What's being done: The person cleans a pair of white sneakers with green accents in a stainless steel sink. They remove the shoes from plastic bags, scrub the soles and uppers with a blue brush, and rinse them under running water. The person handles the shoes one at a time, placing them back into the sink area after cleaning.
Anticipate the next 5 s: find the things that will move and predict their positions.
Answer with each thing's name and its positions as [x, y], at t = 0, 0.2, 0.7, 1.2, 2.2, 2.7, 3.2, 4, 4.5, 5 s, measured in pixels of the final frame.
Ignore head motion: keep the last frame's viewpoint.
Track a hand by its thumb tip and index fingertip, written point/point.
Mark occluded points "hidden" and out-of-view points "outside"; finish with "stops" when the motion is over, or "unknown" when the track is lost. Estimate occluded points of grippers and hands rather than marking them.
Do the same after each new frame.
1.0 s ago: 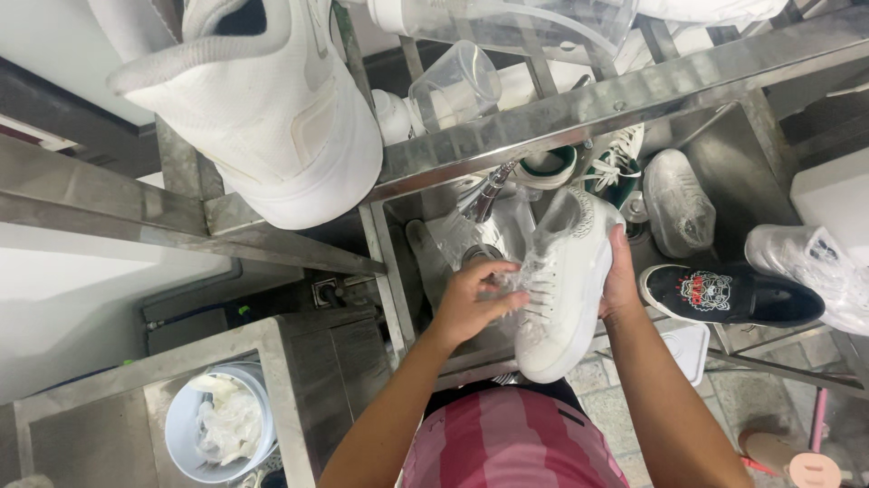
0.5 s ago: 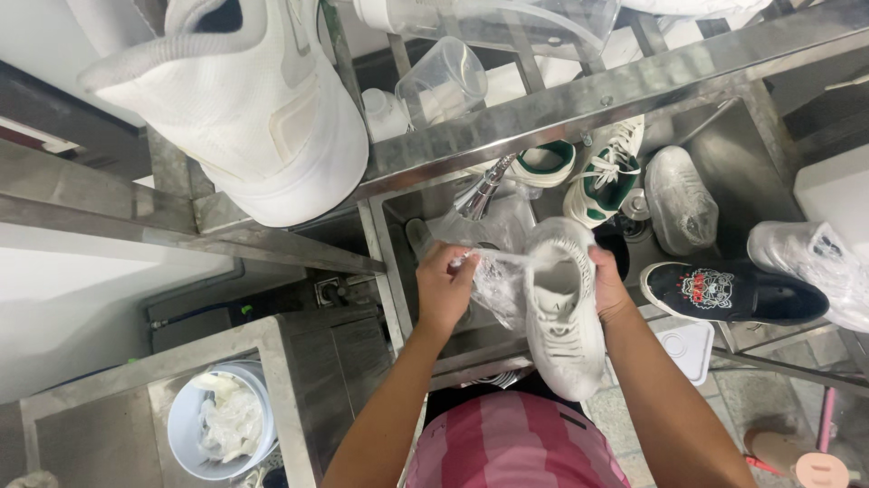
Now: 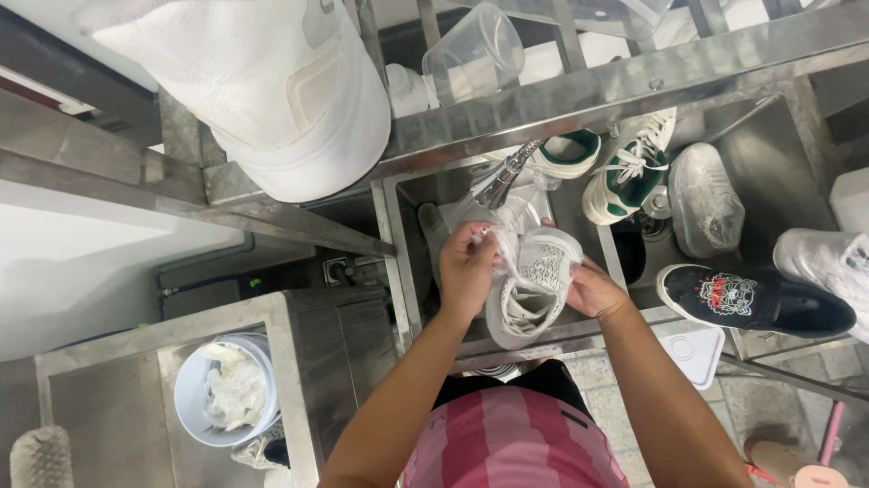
white sneaker with patterned heel: [532, 287] [520, 281] [487, 301] [458, 299] [445, 234] [453, 233] [468, 239] [470, 212] [522, 219] [526, 241]
clear plastic wrap: [511, 237] [505, 246] [477, 265] [439, 265] [200, 391] [218, 382] [232, 384] stops
left hand: [495, 235]/[495, 231] [491, 235]/[495, 232] [453, 232]/[461, 228] [417, 228]/[429, 228] [175, 389]/[175, 389] [252, 370]/[246, 357] [365, 312]/[358, 299] [480, 241]/[463, 205] [465, 220]/[462, 217] [465, 213]/[457, 207]
right hand: [575, 268]/[542, 225] [545, 300]/[524, 241] [486, 332]/[512, 250] [455, 331]/[468, 261] [436, 253]/[461, 221] [454, 241]/[452, 220] [470, 227]/[466, 213] [491, 202]/[510, 193] [545, 216]/[540, 201] [599, 223]/[574, 211]

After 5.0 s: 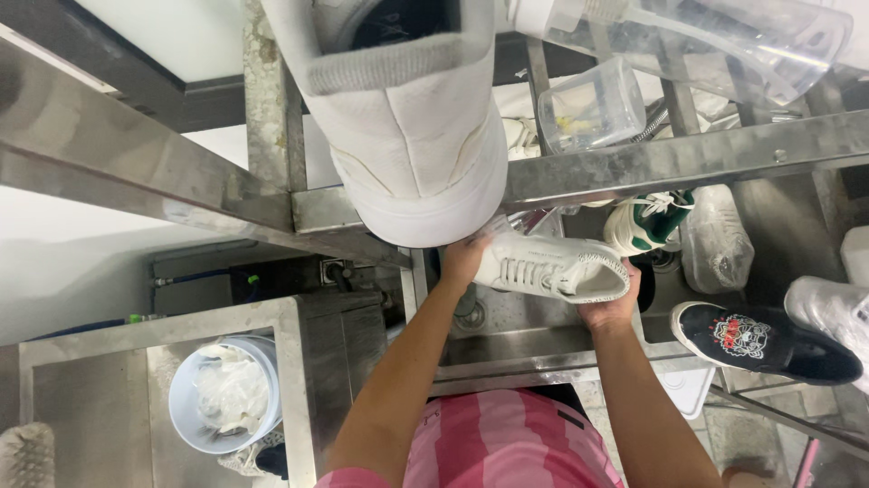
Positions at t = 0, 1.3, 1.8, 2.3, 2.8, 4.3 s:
white sneaker with patterned heel: [550, 267] [487, 281] [483, 283] [482, 277] [497, 284] [465, 258]
left hand: [490, 232]/[480, 224] [489, 297]/[457, 264] [489, 295]/[453, 269] [492, 285]/[448, 265] [482, 258]/[474, 253] [471, 287]/[456, 252]
right hand: [627, 257]/[602, 243] [507, 220]/[512, 198] [501, 214]/[496, 205] [500, 229]/[496, 212] [503, 268]/[523, 246] [524, 218]/[502, 212]

